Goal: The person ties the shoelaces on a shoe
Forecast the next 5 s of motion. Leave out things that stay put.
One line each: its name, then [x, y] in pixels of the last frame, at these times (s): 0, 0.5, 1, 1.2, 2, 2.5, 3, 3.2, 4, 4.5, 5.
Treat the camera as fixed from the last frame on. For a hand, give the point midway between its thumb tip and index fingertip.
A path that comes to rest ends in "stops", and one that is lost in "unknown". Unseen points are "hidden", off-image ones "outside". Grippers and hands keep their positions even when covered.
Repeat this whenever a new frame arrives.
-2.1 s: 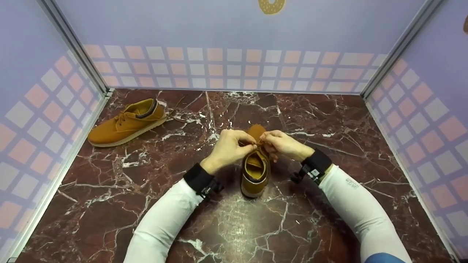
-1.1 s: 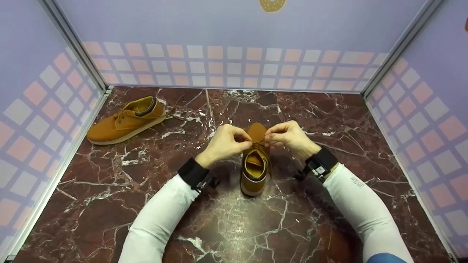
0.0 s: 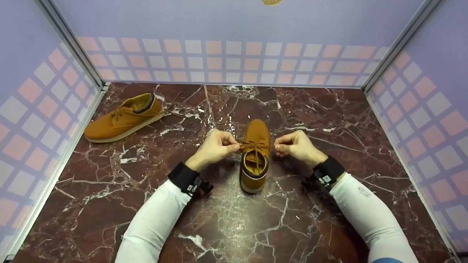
tan lace-up shoe: [255, 156] [255, 156] [261, 152] [268, 146] [282, 127] stops
tan lace-up shoe: [125, 118] [125, 118] [125, 118] [125, 118] [125, 118] [125, 118] [125, 118] [118, 123] [125, 119] [140, 119] [150, 120]
left hand: [236, 145] [239, 139] [252, 132] [261, 128] [279, 109] [235, 105] [160, 93] [147, 95] [145, 106] [160, 108] [170, 111]
right hand: [272, 144] [272, 139] [270, 137] [272, 131] [286, 112] [292, 111] [289, 113] [288, 113] [291, 114] [295, 111] [283, 111]

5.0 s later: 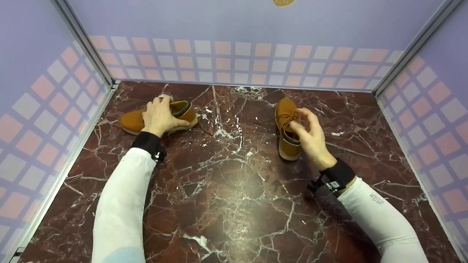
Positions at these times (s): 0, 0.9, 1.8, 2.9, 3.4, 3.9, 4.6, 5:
tan lace-up shoe: [159, 119] [199, 127] [239, 149] [246, 160] stops
left hand: [178, 111] [214, 126] [254, 149] [235, 141] [227, 165] [222, 138] [214, 140] [230, 147]
right hand: [292, 114] [267, 135] [259, 147] [259, 160] [260, 158] [271, 147] [279, 135] [261, 139]

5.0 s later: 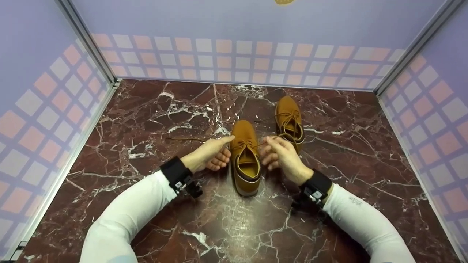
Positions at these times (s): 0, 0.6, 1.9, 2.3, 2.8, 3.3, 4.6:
left hand: [230, 144] [236, 149] [245, 123] [251, 120] [253, 117] [261, 130] [247, 122]
right hand: [261, 137] [261, 135] [273, 116] [269, 115] [271, 116] [262, 103] [260, 135]

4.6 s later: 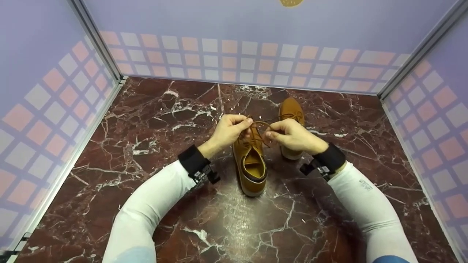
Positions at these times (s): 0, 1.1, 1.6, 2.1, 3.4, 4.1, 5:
left hand: [250, 122] [253, 121] [253, 123] [255, 131] [216, 109] [208, 114] [238, 141]
right hand: [264, 135] [254, 142] [257, 129] [252, 141] [298, 90] [299, 129] [260, 139]

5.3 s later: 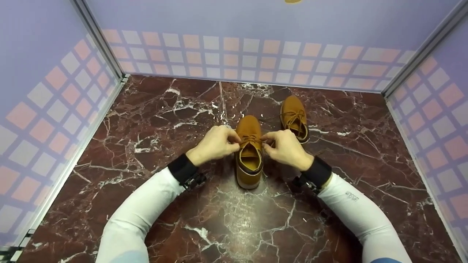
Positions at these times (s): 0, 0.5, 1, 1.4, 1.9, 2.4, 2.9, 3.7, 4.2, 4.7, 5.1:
left hand: [237, 141] [240, 141] [243, 134] [245, 132] [248, 130] [249, 127] [249, 127] [249, 128] [248, 128] [244, 125] [249, 126]
right hand: [259, 140] [259, 142] [260, 145] [259, 145] [259, 145] [260, 147] [271, 130] [262, 99] [234, 100] [212, 112] [239, 112]

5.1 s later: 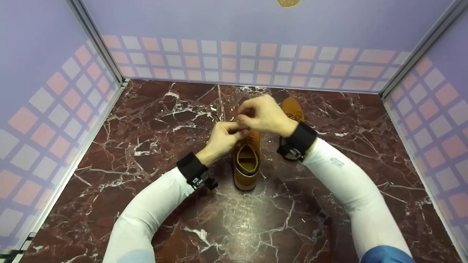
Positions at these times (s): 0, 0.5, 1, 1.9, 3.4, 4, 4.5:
left hand: [247, 128] [246, 127] [240, 131] [225, 143] [246, 122] [259, 136] [256, 153]
right hand: [236, 114] [245, 127] [244, 126] [245, 127] stops

